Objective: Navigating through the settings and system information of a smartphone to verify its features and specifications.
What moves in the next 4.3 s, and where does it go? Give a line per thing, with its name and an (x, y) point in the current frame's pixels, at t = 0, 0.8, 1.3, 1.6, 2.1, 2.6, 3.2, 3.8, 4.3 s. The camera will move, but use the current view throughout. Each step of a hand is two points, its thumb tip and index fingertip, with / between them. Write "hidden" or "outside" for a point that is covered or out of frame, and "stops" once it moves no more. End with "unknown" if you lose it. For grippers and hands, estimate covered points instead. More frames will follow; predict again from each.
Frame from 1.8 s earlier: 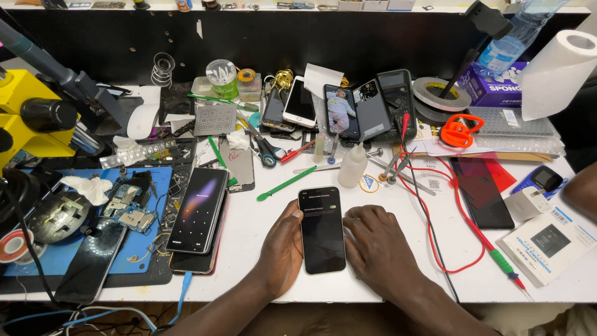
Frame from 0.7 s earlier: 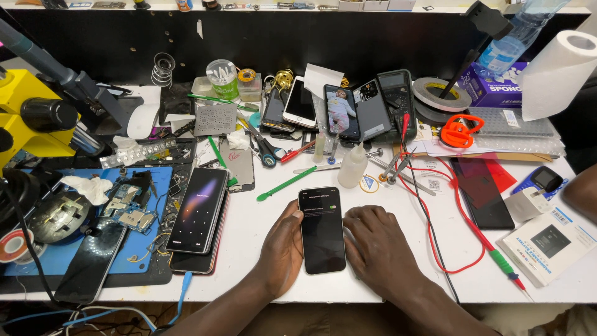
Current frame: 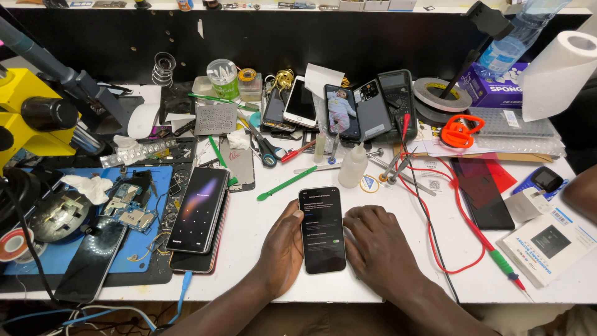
black smartphone with silver edges: (322, 230) (322, 229) (315, 218) (315, 214) (320, 212) (328, 213) (330, 214) stops
left hand: (300, 212)/(318, 197) (299, 211)/(319, 196) (271, 203)/(308, 187) (266, 205)/(305, 183) (275, 209)/(312, 185) (291, 228)/(317, 188) (297, 228)/(317, 193) stops
right hand: (345, 239)/(343, 224) (345, 239)/(342, 226) (347, 236)/(343, 223) (391, 207)/(392, 202) (420, 199)/(415, 177) (357, 236)/(344, 216) (360, 236)/(337, 218) (354, 231)/(339, 215) (350, 228)/(355, 201)

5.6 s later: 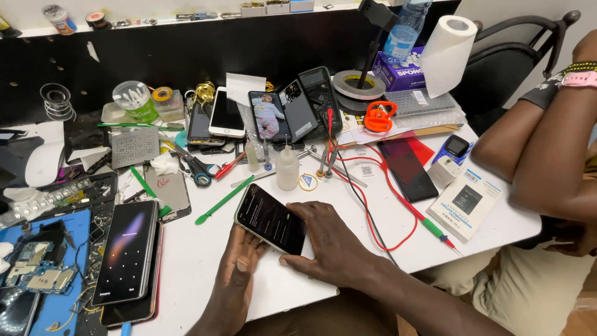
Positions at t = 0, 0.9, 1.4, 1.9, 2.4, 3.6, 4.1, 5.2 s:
black smartphone with silver edges: (271, 220) (271, 222) (272, 221) (262, 230) (262, 226) (259, 237) (265, 235) (269, 233)
left hand: (244, 259)/(250, 209) (282, 255)/(274, 220) (281, 254)/(273, 218) (238, 231)/(255, 214) (233, 233)/(232, 197) (224, 216)/(237, 224) (232, 228)/(239, 204) (235, 219)/(236, 205)
right hand: (282, 260)/(287, 207) (279, 259)/(281, 216) (279, 260)/(284, 210) (270, 274)/(279, 220) (271, 275)/(283, 217) (266, 292)/(298, 290) (277, 313)/(303, 306) (283, 271)/(282, 242)

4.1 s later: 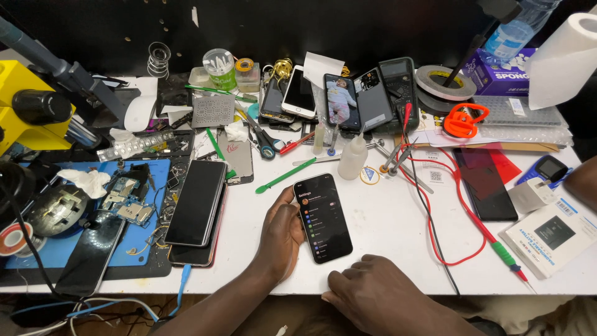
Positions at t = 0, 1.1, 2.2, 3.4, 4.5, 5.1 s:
left hand: (294, 204)/(301, 183) (301, 196)/(297, 183) (314, 216)/(312, 170) stops
right hand: (322, 295)/(348, 296) (336, 257)/(339, 229) (351, 236)/(344, 229) (353, 240)/(342, 236) (351, 235)/(341, 226) (351, 234)/(340, 217)

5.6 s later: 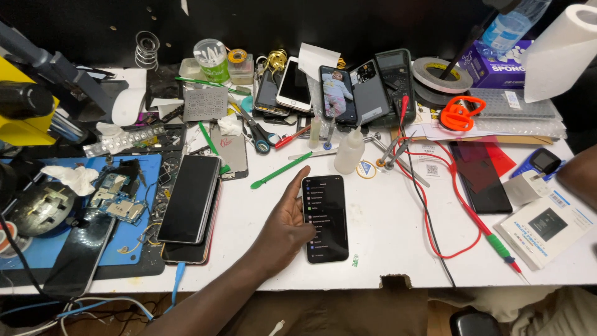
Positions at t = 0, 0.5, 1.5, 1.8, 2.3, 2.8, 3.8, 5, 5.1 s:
left hand: (314, 230)/(309, 167) (313, 218)/(310, 166) (311, 221)/(309, 167) stops
right hand: (380, 284)/(372, 271) (473, 310)/(459, 290) (388, 193)/(393, 195) (387, 214)/(394, 216) (377, 246)/(387, 248) (372, 290)/(388, 293) (360, 215)/(356, 218) (352, 229)/(336, 216) (352, 227)/(335, 213)

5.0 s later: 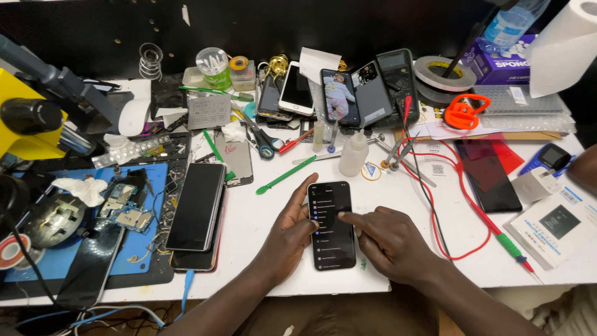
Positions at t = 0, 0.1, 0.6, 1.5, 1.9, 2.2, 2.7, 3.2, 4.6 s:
right hand: (359, 232)/(343, 219) (360, 230)/(342, 216) (358, 233)/(341, 227) (385, 201)/(378, 184) (365, 223)/(346, 211) (357, 230)/(340, 224) (354, 230)/(340, 218) (354, 240)/(341, 229) (358, 229)/(340, 211)

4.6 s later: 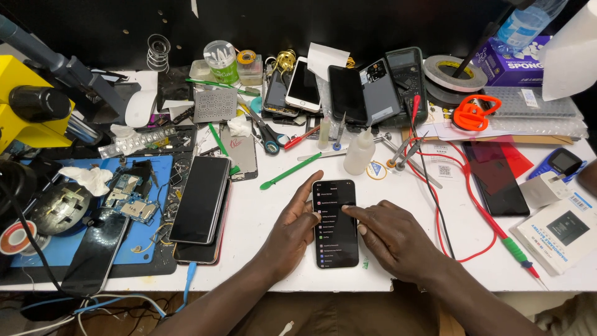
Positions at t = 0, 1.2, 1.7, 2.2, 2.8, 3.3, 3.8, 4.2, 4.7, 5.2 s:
left hand: (317, 213)/(321, 171) (319, 213)/(321, 171) (318, 212)/(322, 171) (318, 208)/(324, 172) (318, 206)/(328, 175) (316, 197)/(329, 189) (317, 199)/(332, 187) (317, 199)/(332, 182) stops
right hand: (362, 228)/(346, 209) (361, 234)/(343, 219) (360, 237)/(342, 227) (360, 235)/(342, 222) (359, 233)/(344, 218) (359, 231)/(345, 211) (362, 228)/(350, 205) (363, 230)/(348, 219) (363, 238)/(345, 235) (365, 234)/(348, 232)

